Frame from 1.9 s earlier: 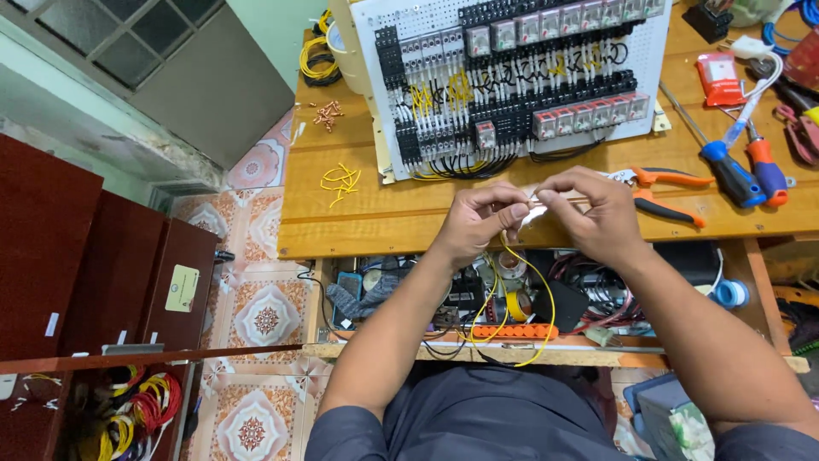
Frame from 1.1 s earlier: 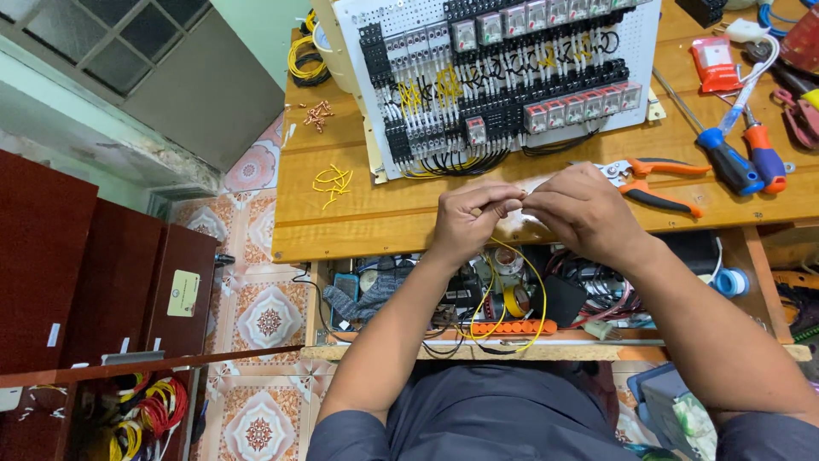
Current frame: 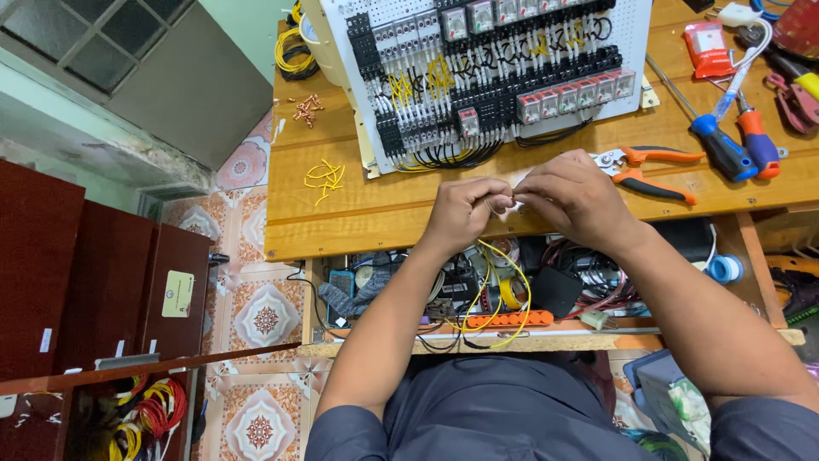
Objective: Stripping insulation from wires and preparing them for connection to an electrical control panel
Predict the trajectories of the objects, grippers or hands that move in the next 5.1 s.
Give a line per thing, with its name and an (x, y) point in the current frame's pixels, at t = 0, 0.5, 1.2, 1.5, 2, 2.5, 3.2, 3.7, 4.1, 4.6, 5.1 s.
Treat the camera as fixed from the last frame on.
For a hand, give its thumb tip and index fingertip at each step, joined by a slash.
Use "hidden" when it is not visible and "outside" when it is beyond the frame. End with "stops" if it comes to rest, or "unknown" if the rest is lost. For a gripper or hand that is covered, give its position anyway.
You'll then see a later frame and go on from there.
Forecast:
left hand: (513, 196)/(516, 200) (511, 203)/(510, 181) (509, 203)/(511, 200) (512, 206)/(515, 204) (509, 204)/(514, 205) (504, 196)/(505, 196) (511, 208)/(517, 204) (509, 186)/(509, 180) (513, 198)/(519, 197) (506, 186)/(509, 181) (506, 201)/(510, 199)

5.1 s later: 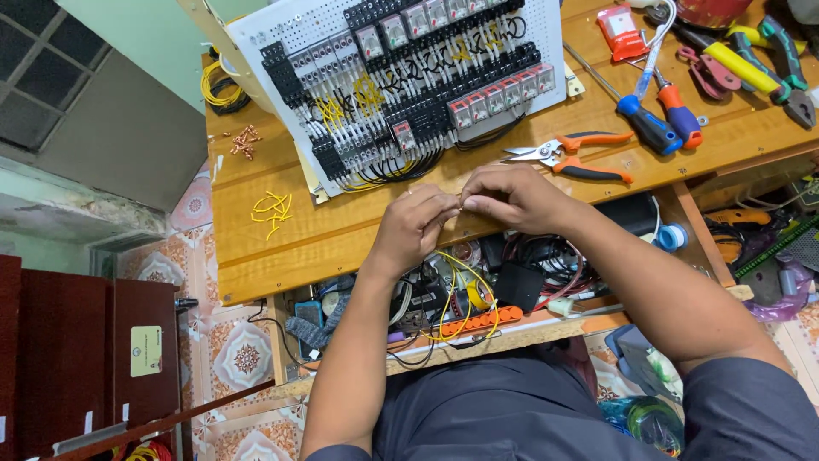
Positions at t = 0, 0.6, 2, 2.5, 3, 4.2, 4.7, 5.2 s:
left hand: (457, 209)/(461, 206) (465, 208)/(468, 205) (455, 189)/(454, 184) (458, 193)/(459, 196) (456, 198)/(461, 195) (460, 202)/(460, 200) (459, 191)/(458, 188) (461, 196)/(463, 190)
right hand: (466, 200)/(466, 203) (471, 198)/(469, 209) (469, 188)/(464, 180) (469, 197)/(462, 193) (466, 197)/(462, 193) (466, 191)/(467, 191) (468, 186)/(470, 187) (469, 183)/(471, 182)

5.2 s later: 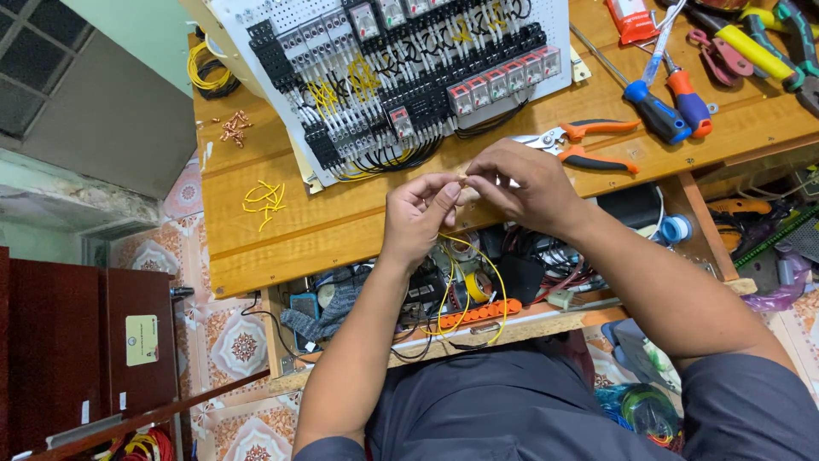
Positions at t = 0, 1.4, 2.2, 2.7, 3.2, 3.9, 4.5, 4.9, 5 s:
left hand: (459, 186)/(461, 179) (461, 193)/(465, 191) (458, 188)/(457, 182) (453, 186)/(454, 187) (459, 187)/(457, 184) (464, 196)/(465, 192) (474, 200)/(477, 199) (479, 204)/(470, 198) (478, 201)/(470, 197)
right hand: (468, 172)/(469, 171) (468, 186)/(458, 179) (466, 182)/(467, 182) (465, 181)/(461, 180) (465, 179)/(461, 176) (467, 189)/(484, 198) (474, 191)/(484, 202) (477, 209)/(482, 219) (478, 200)/(479, 211)

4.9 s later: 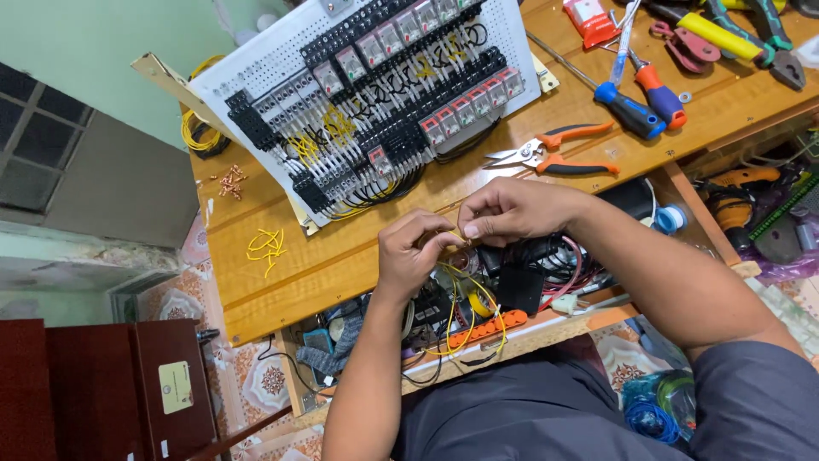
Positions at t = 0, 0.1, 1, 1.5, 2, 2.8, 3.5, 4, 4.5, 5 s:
long thin yellow wire: (473, 282) (472, 279) (447, 254) (446, 266) (460, 273) (462, 282) (455, 279) (449, 273) (360, 261) (338, 285)
orange and black handled snips: (548, 151) (548, 151) (488, 154) (456, 205) (459, 210) (460, 212) (463, 233) (462, 225) (487, 174) (484, 178)
left hand: (464, 230)/(456, 226) (463, 227)/(455, 224) (380, 200)/(386, 193) (379, 212)/(394, 207) (412, 216)/(423, 210) (410, 221)/(424, 217) (404, 220)/(416, 222) (402, 212)/(407, 206) (271, 190)/(277, 189) (214, 184)/(202, 204)
right hand: (465, 234)/(471, 243) (465, 226)/(468, 236) (487, 186)/(472, 152) (452, 217)/(426, 180) (457, 224)/(429, 192) (462, 226)/(430, 193) (452, 247)/(435, 235) (454, 240)/(441, 228) (491, 187)/(474, 165) (496, 189)/(474, 170)

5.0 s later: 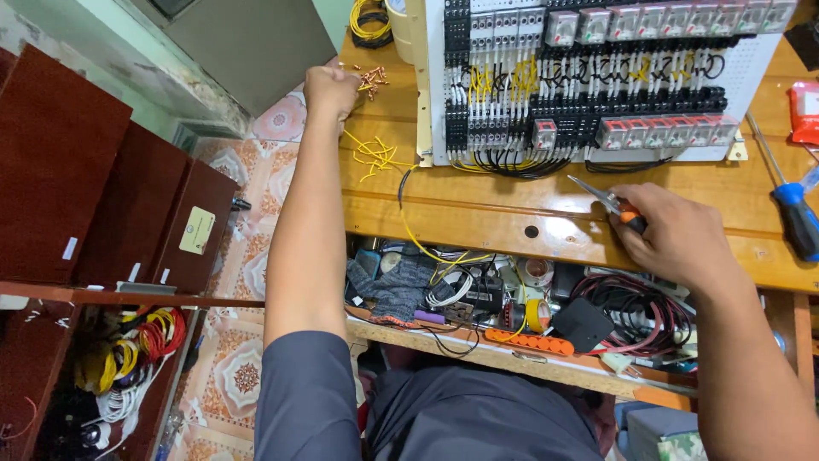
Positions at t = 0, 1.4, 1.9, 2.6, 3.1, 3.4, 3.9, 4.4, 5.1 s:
long thin yellow wire: (407, 228) (556, 288) (555, 295) (566, 267) (574, 266) (577, 265) (579, 265) (580, 271) (570, 276)
orange and black handled snips: (619, 209) (668, 201) (699, 212) (638, 211) (603, 223) stops
left hand: (357, 77)/(341, 87) (597, 232)/(606, 206) (581, 222)/(589, 225) (539, 186)/(541, 183) (572, 216)/(571, 211) (569, 219)/(570, 214) (571, 217)/(574, 215) stops
right hand: (627, 225)/(614, 196) (610, 215)/(627, 189) (643, 208)/(662, 191) (614, 218)/(623, 184) (583, 237)/(586, 200) (584, 234)/(584, 206) (583, 237)/(585, 210) (588, 233)/(589, 203) (604, 231)/(600, 197)

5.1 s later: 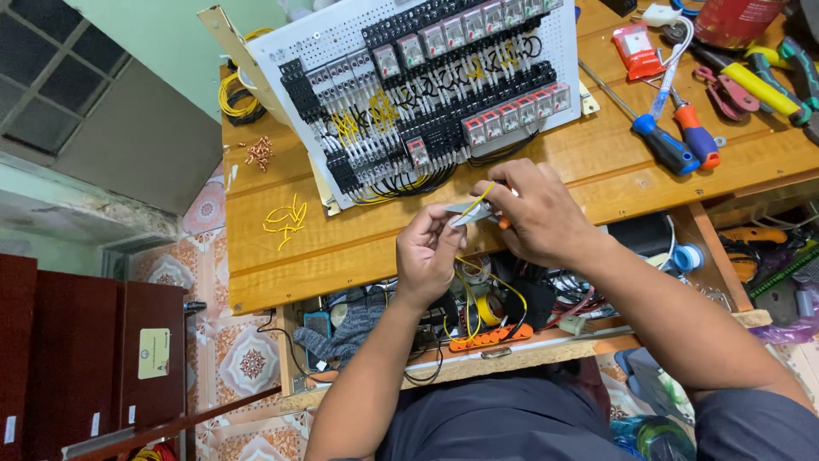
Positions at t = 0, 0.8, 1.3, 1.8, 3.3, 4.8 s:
long thin yellow wire: (481, 270) (481, 282) (469, 281) (464, 281) (474, 285) (474, 285)
orange and black handled snips: (491, 214) (482, 235) (477, 229) (507, 178) (528, 184) (528, 184)
left hand: (462, 221)/(467, 213) (467, 229)/(438, 257) (464, 223)/(435, 249) (453, 204)/(451, 205) (478, 224)/(481, 223) (483, 229)/(491, 222)
right hand: (499, 217)/(479, 190) (474, 241)/(465, 220) (470, 241)/(462, 218) (505, 203)/(494, 166) (494, 217)/(492, 219) (490, 221)/(485, 215)

